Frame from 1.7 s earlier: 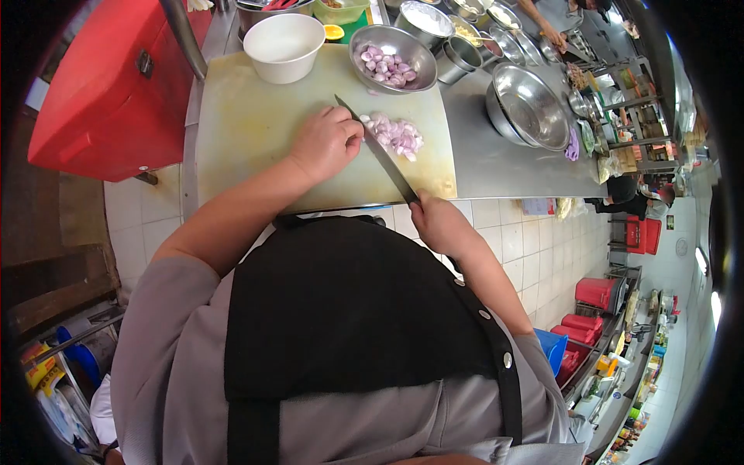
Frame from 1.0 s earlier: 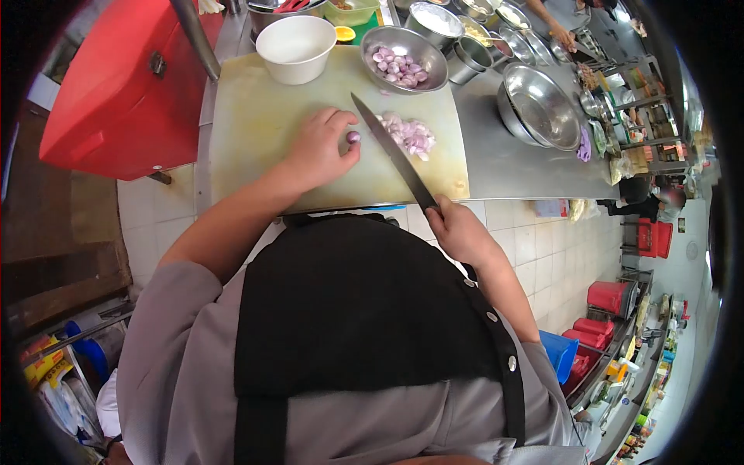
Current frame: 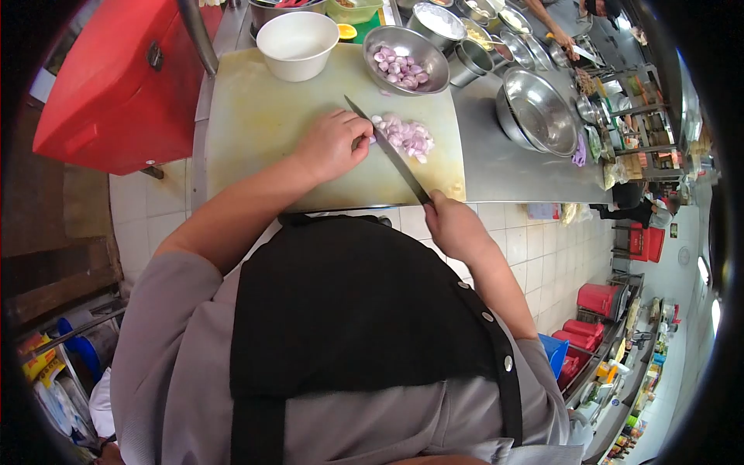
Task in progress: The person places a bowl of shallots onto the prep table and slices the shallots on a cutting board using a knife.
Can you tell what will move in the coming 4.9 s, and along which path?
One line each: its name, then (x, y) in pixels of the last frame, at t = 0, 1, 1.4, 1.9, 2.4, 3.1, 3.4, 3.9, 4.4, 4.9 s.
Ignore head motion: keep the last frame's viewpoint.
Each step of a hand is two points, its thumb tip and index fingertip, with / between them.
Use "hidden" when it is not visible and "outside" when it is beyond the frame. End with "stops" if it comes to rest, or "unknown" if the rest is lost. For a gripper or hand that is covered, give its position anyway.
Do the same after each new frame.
long kitchen knife with black handle: (401, 166) (405, 172) (402, 174) (410, 178) (414, 185) (408, 177) (405, 178) (406, 181) (397, 176) (403, 180)
peeled purple shallot: (370, 138) (371, 143) (374, 151) (378, 153) (378, 156) (379, 155) (379, 156) (378, 156) (378, 156) hidden
left hand: (364, 142)/(366, 135) (364, 146)/(364, 140) (364, 149)/(371, 142) (368, 160)/(373, 150) (371, 157)/(373, 152) stops
right hand: (429, 210)/(434, 208) (426, 212)/(433, 213) (424, 212)/(431, 213) (438, 220)/(441, 216) (442, 227)/(446, 225) (434, 218)/(439, 216) (430, 218)/(436, 217) (429, 221)/(435, 222) (421, 215)/(426, 215) (426, 221)/(432, 223)

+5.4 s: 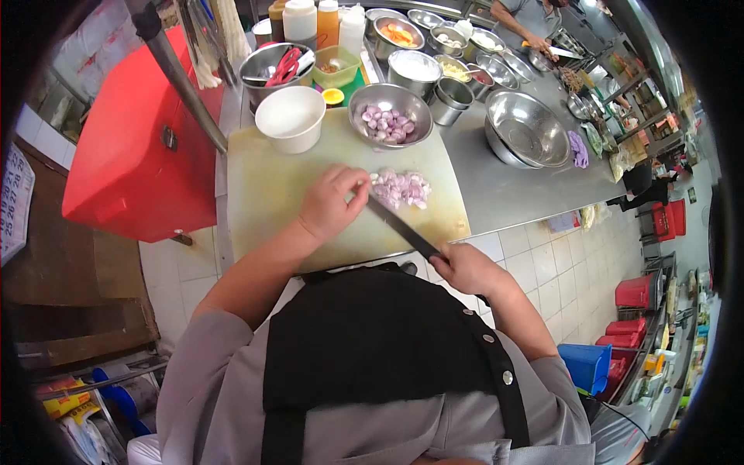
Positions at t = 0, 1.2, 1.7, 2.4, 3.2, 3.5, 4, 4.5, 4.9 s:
long kitchen knife with black handle: (409, 234) (433, 223) (432, 220) (426, 224) (423, 225) (421, 222) (413, 222) (417, 222) (419, 225)
left hand: (365, 187)/(366, 179) (381, 122)/(376, 116) (380, 211)/(371, 199) (375, 215)/(374, 204) (372, 212)/(372, 205) (372, 212)/(373, 207) (372, 212)/(374, 208) (376, 213)/(378, 202) (371, 216)/(373, 206)
right hand: (433, 259)/(440, 260) (457, 247)/(458, 245) (460, 243)/(463, 241) (457, 248)/(458, 243) (458, 246)/(459, 241) (455, 243)/(455, 237) (449, 242)/(450, 238) (449, 245)/(451, 241) (455, 249)/(456, 245)

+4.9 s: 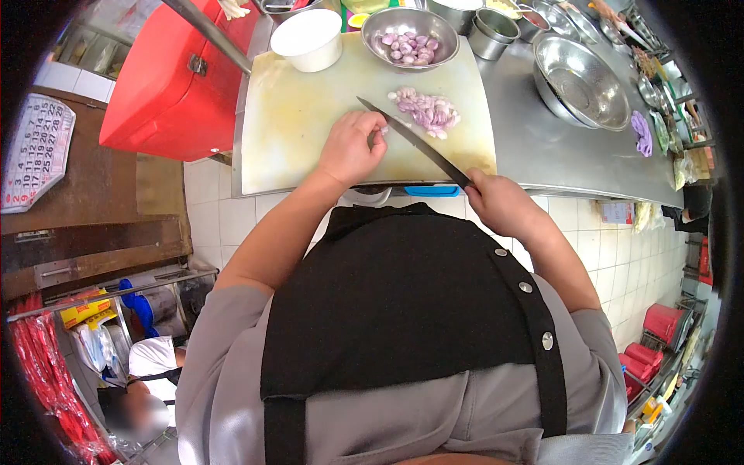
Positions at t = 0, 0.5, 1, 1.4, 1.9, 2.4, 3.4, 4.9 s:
left hand: (378, 136)/(380, 125) (380, 136)/(380, 126) (379, 135)/(380, 132) (379, 135)/(380, 132) (378, 135)/(379, 134) (378, 135)/(379, 131) (416, 46)/(410, 39) (387, 132)/(385, 127)

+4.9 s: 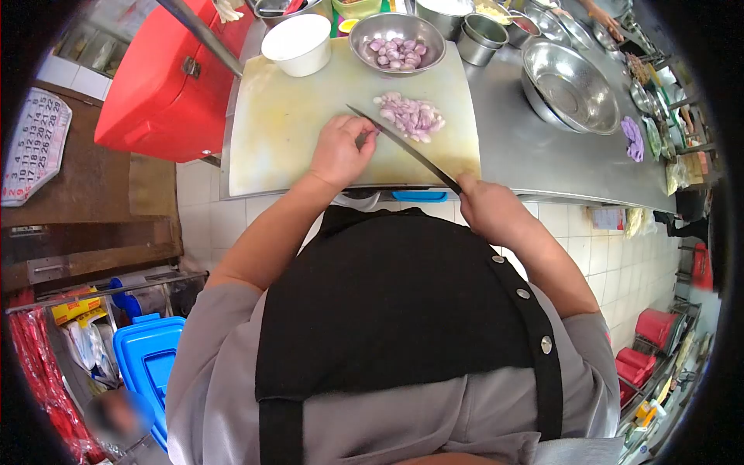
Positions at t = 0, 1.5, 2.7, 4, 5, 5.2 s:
left hand: (371, 136)/(369, 131) (369, 139)/(369, 131) (370, 140)/(370, 136) (363, 132)/(360, 123) (389, 55)/(394, 47) (398, 51)/(397, 39)
right hand: (463, 195)/(464, 189) (462, 197)/(461, 187) (454, 189)/(454, 184) (452, 187)/(452, 184) (450, 180)/(450, 178) (450, 180)/(450, 178)

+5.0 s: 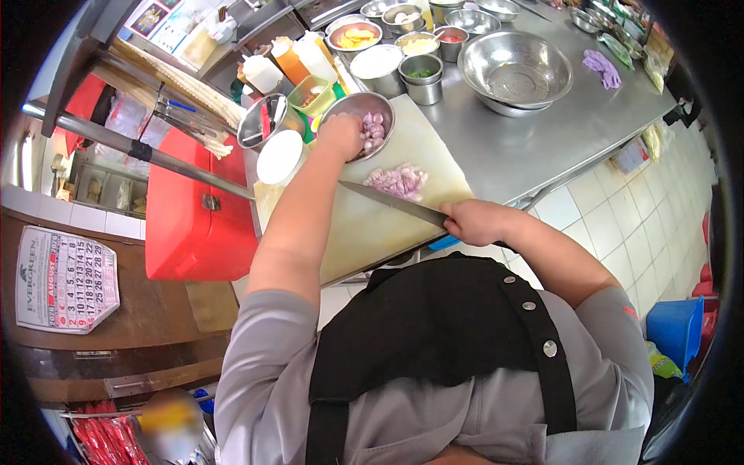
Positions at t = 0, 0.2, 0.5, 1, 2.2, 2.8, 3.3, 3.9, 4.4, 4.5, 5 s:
peeled purple shallot: hidden (354, 126) (364, 188) (377, 218) (379, 209) stops
left hand: (357, 138)/(358, 129) (359, 135)/(353, 125) (367, 195)/(360, 182) (378, 226)/(373, 216) (375, 215)/(373, 210) stops

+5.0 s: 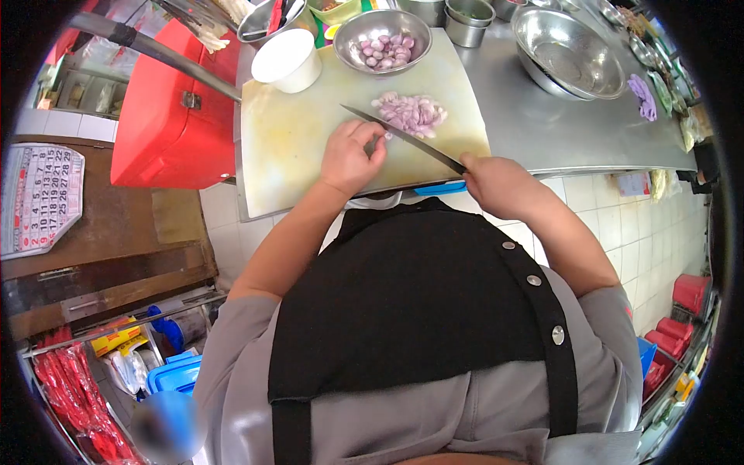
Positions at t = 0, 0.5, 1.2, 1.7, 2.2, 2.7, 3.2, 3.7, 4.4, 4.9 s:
left hand: (379, 141)/(379, 135) (379, 141)/(378, 136) (379, 139)/(378, 132) (382, 144)/(382, 138) (382, 142)/(382, 139) (382, 144)/(382, 141) (381, 144)/(381, 141) (379, 141)/(378, 136) (405, 47)/(394, 48) (411, 48)/(396, 45)

